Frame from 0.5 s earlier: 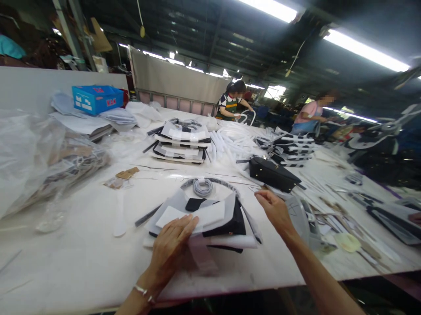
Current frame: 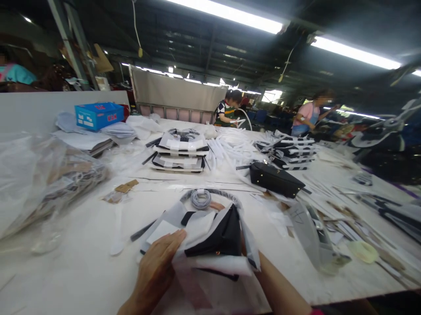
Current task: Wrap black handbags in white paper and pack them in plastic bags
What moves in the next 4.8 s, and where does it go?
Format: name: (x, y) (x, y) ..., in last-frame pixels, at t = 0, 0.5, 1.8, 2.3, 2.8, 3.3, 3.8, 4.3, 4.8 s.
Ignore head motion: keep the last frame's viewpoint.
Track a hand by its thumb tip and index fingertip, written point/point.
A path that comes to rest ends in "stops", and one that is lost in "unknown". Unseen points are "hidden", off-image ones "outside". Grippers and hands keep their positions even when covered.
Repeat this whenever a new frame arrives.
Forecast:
black handbag with white wrapping and coiled strap: (201, 234) (206, 229) (213, 234) stops
translucent white paper strip: (194, 278) (202, 280) outside (231, 308) (230, 314) (225, 295) outside (228, 313) (233, 282)
left hand: (170, 251)/(183, 235) (188, 252)/(201, 235) (210, 256)/(223, 244) (210, 267)/(225, 250) (227, 265)/(227, 262) (220, 263)/(226, 251) (220, 265)/(228, 254) stops

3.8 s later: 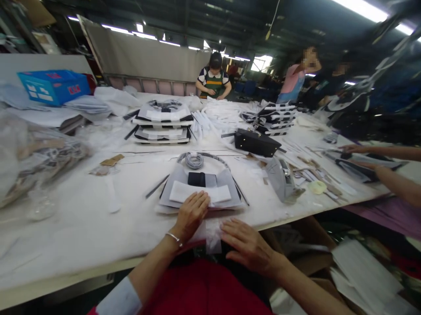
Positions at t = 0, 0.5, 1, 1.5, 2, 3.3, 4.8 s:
translucent white paper strip: (213, 236) (211, 232) (214, 212) (215, 200) (213, 197) (216, 196) (215, 194)
right hand: (228, 252)/(219, 236) (222, 236)/(213, 237) (221, 214)/(218, 218) (218, 194)/(219, 198) (215, 198)/(219, 203) (218, 187)/(217, 187) unknown

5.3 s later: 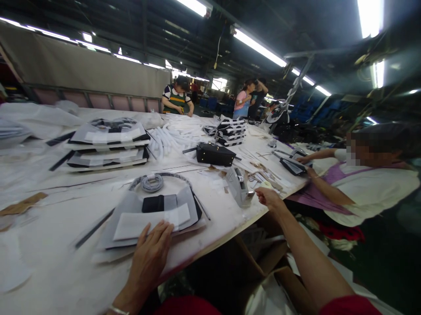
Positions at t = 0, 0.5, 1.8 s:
right hand: (255, 189)/(256, 192) (251, 200)/(255, 205) (172, 214)/(171, 218)

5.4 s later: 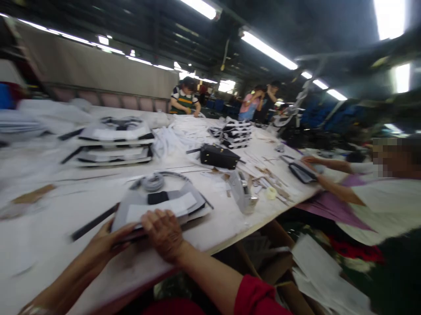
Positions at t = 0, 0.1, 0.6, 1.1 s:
left hand: (137, 219)/(134, 210) (136, 224)/(128, 215) (133, 242)/(141, 218) (127, 234)/(135, 215)
right hand: (149, 232)/(143, 220) (152, 228)/(144, 218) (151, 224)/(142, 215) (139, 228)/(134, 217)

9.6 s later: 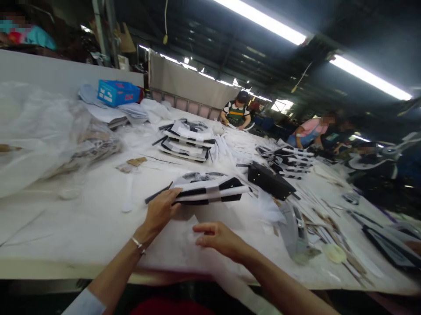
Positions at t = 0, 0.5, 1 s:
black handbag with white wrapping and coiled strap: (205, 188) (197, 178) (199, 201)
translucent white paper strip: (214, 193) (198, 181) (209, 209)
translucent white paper strip: (222, 273) (195, 256) (173, 241)
left hand: (175, 201)/(181, 190) (166, 200)/(167, 187) (173, 211)/(182, 204)

